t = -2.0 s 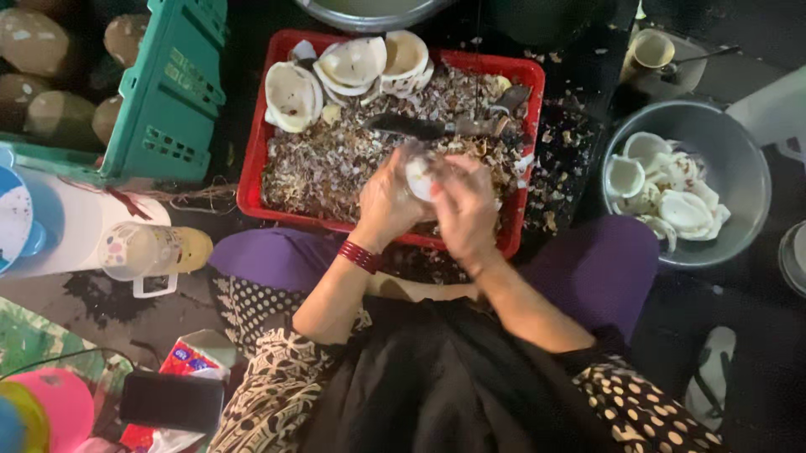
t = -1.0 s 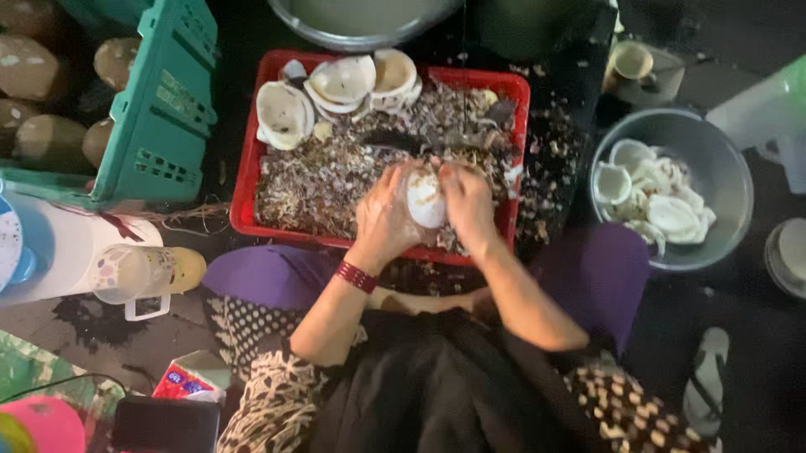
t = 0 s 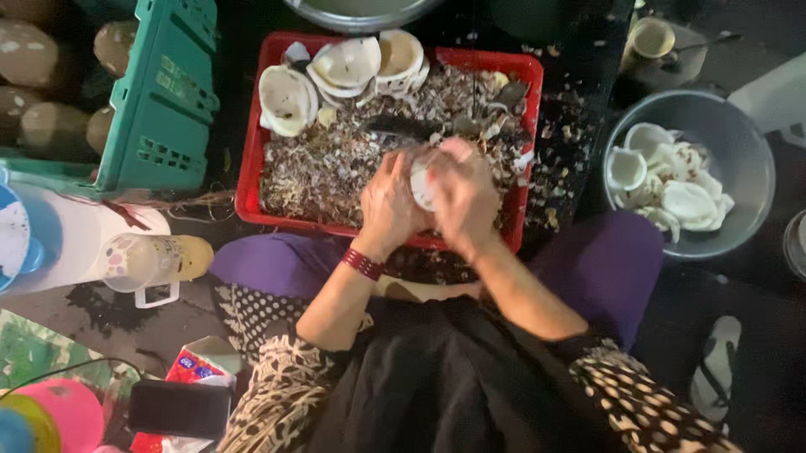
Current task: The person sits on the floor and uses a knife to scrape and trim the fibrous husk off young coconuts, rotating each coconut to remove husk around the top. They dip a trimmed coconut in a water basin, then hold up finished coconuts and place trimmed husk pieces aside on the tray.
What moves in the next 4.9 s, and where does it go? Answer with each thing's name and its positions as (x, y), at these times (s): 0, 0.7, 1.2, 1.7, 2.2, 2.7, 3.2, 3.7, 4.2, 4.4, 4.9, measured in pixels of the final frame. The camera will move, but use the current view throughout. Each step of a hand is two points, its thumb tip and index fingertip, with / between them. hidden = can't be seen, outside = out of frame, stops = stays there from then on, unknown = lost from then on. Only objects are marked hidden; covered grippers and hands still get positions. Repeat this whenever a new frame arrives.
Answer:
peeled white coconut: (422, 182) (434, 182) (438, 182) (438, 177) (434, 175) (436, 176) (424, 175) (438, 175) (435, 183) (422, 174) (439, 178)
small scraping tool: (448, 149) (448, 152) (457, 155) (459, 149) (460, 144) (473, 155) (463, 149) (453, 143) (472, 168) (436, 163) (465, 167)
left hand: (441, 193)/(425, 152) (446, 215)/(423, 148) (438, 203)/(430, 145) (452, 202)/(431, 140) (451, 203)/(430, 142) (450, 206)/(427, 141) (452, 196)/(429, 140) (451, 201)/(428, 145) (444, 210)/(425, 148) (444, 199)/(428, 143) (445, 212)/(430, 147)
right hand: (436, 167)/(438, 160) (448, 153)/(437, 158) (459, 146)/(447, 149) (462, 147)/(450, 152) (466, 151)/(457, 145) (472, 147)/(457, 142) (449, 158)/(445, 154) (459, 156)/(451, 157) (465, 154)/(454, 156) (448, 162)/(442, 158) (456, 145)/(450, 158)

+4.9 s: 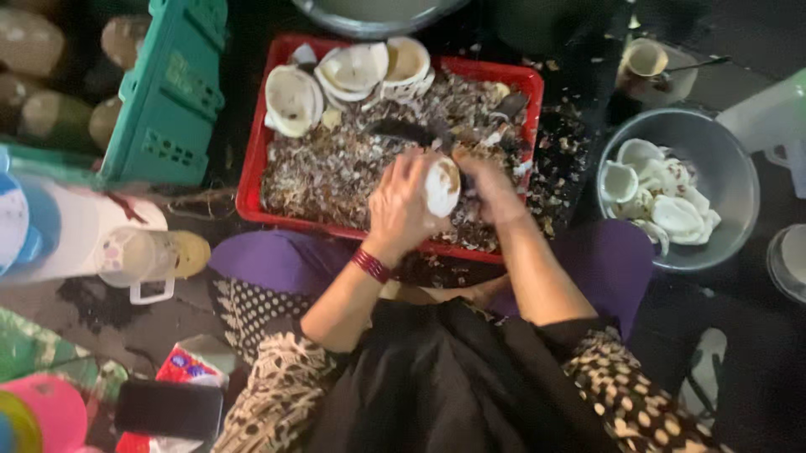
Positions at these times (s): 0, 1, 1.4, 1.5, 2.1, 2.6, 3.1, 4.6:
peeled white coconut: (440, 185) (434, 183) (431, 187) (429, 190) (433, 190) (350, 147) (358, 148) (307, 146)
long dark-bladed knife: (422, 132) (422, 132) (422, 132) (422, 132) (422, 132) (422, 132) (432, 134) (281, 166)
small scraping tool: (463, 176) (453, 161) (448, 161) (450, 161) (457, 161) (478, 201) hidden hidden
left hand: (445, 218)/(433, 154) (446, 216)/(424, 151) (446, 220)/(423, 160) (442, 222)/(421, 161) (440, 216)/(427, 161) (302, 148)/(350, 121) (307, 140)/(355, 120) (236, 145)/(297, 112)
right hand: (457, 154)/(450, 166) (454, 162)/(445, 162) (448, 170)/(442, 171) (450, 171)/(449, 173) (466, 171)/(456, 160) (471, 143)/(466, 117) (458, 183)/(465, 169) (361, 193)/(354, 168)

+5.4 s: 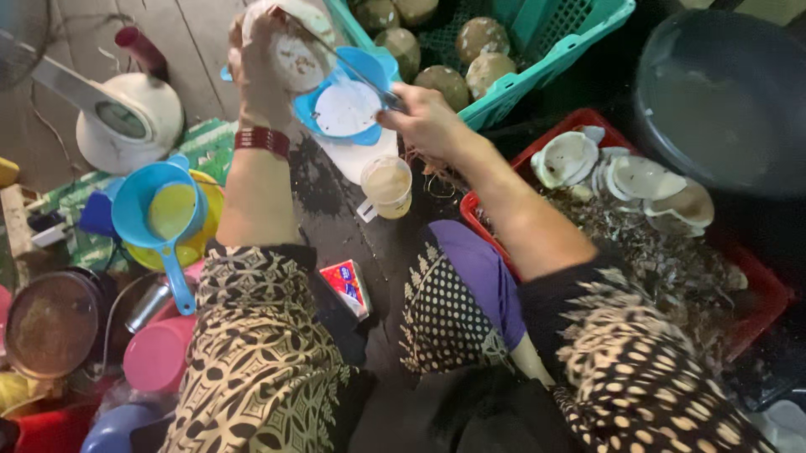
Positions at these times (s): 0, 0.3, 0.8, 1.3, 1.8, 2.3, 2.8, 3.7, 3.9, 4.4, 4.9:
peeled white coconut: (295, 53) (295, 47) (290, 54) (293, 59) (317, 51) (314, 41) (341, 64) (447, 100) (483, 109) (576, 178) (635, 235)
long dark-bladed knife: (353, 69) (378, 92) (382, 99) (381, 103) (378, 105) (376, 88) (477, 57) (461, 111) (503, 129) (610, 182) hidden
left hand: (263, 1)/outside (287, 17)/outside (277, 26)/(256, 0) (281, 34)/(260, 6) (343, 53)/(292, 4) (262, 56)/(310, 26) (277, 49)/(332, 29) (419, 98)/(436, 77) (452, 111)/(469, 86) (563, 206)/(572, 123) (615, 235)/(636, 204)
right hand: (375, 111)/(381, 102) (419, 145)/(420, 146) (428, 151)/(425, 150) (424, 155)/(424, 154) (412, 139)/(421, 128) (418, 159)/(407, 144) (408, 116)/(415, 83) (472, 162)/(483, 149) (522, 201)/(533, 180) (583, 234)/(593, 225) (628, 293)/(701, 237)

